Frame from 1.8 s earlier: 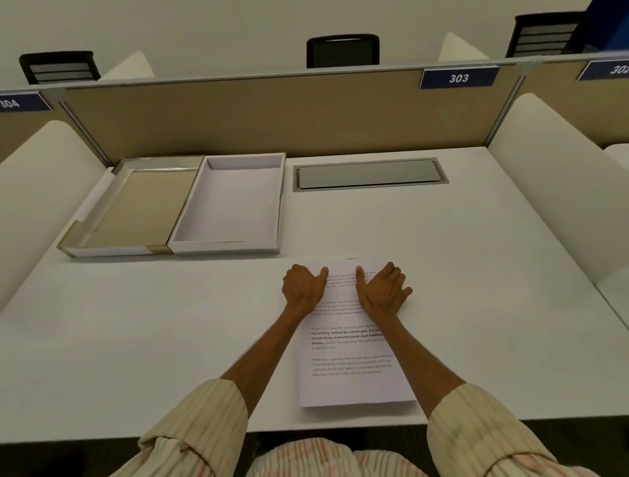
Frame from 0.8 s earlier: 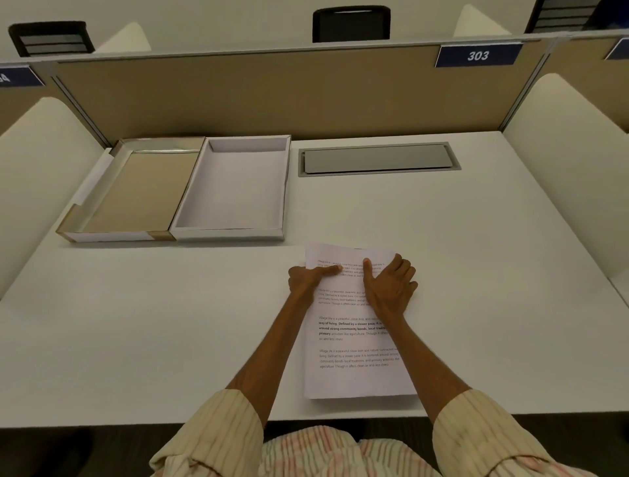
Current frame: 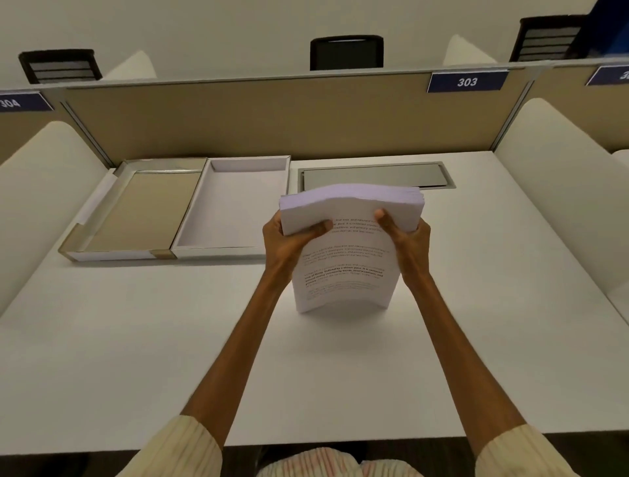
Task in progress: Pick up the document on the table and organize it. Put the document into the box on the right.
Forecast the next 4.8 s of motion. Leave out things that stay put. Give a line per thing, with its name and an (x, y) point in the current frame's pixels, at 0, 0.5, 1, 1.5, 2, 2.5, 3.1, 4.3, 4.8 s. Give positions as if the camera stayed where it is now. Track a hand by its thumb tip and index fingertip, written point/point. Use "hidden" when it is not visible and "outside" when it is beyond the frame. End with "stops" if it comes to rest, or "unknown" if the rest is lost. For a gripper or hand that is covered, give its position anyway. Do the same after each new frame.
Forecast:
stack of printed paper: (347, 254) (347, 253) (345, 254) (342, 251) (293, 241) (229, 202) (224, 187) (221, 190) (216, 191)
left hand: (328, 222)/(312, 207) (307, 196)/(295, 194) (325, 235)/(313, 217) (324, 257)/(311, 241) (280, 233)/(267, 239) (215, 208)/(214, 210) (218, 193)/(211, 197) (212, 207)/(210, 208) (206, 204)/(205, 209)
right hand: (376, 211)/(382, 209) (390, 202)/(387, 199) (363, 238)/(372, 223) (356, 254)/(365, 242) (318, 229)/(324, 227) (263, 200)/(269, 200) (253, 185)/(260, 188) (259, 208)/(266, 207) (258, 207)/(268, 204)

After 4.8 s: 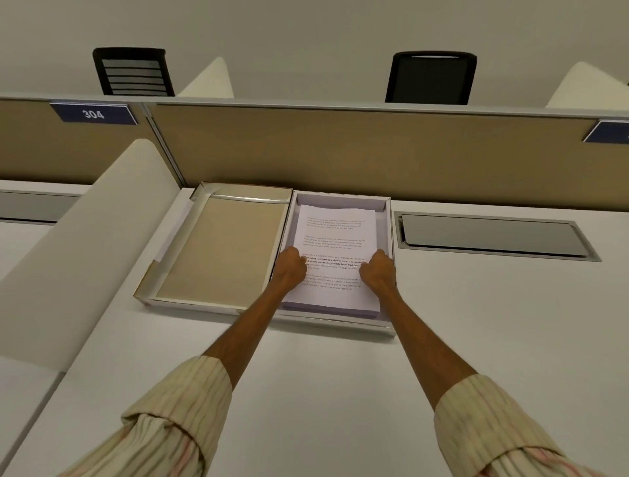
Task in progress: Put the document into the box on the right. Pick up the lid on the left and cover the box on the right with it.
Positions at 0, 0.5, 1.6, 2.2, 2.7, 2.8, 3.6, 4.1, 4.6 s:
stack of printed paper: (334, 256) (321, 268) (321, 268) (321, 268) (321, 268) (321, 268) (321, 268) hidden hidden
gold-edged box lid: (222, 248) (222, 248) (223, 248) (217, 220) (284, 198) (294, 197) (332, 231) (340, 242) (338, 253)
left hand: (304, 257)/(300, 261) (200, 292)/(197, 279) (209, 304)/(193, 309) (224, 283)/(183, 268) (281, 265)/(250, 243) (291, 265)/(263, 242) (278, 269)/(268, 280) (290, 270)/(270, 275) (286, 296)/(268, 307)
right hand: (362, 265)/(370, 260) (267, 275)/(279, 260) (246, 312)/(244, 314) (234, 264)/(237, 263) (289, 167)/(281, 176) (283, 168)/(294, 178) (387, 244)/(388, 245) (393, 264)/(398, 275) (396, 273)/(397, 289)

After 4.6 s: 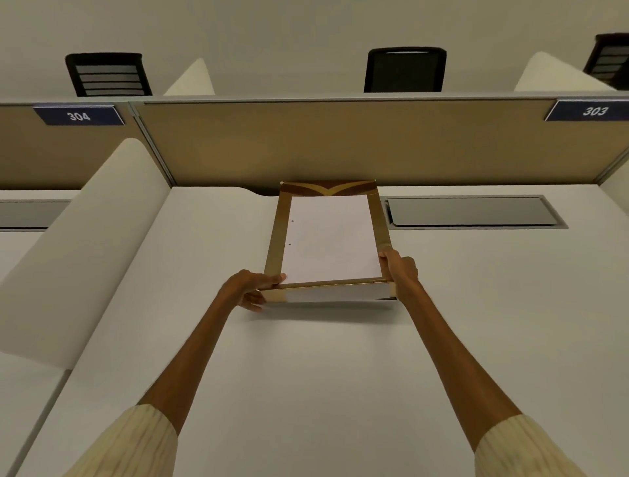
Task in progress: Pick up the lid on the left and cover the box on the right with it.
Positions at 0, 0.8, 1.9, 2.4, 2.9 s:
left hand: (285, 278)/(268, 292) (289, 288)/(273, 299) (281, 218)/(277, 219) (276, 215)/(270, 221) (285, 222)/(274, 212)
right hand: (386, 248)/(389, 264) (381, 270)/(385, 285) (382, 209)/(379, 219) (382, 207)/(383, 216) (376, 209)/(386, 212)

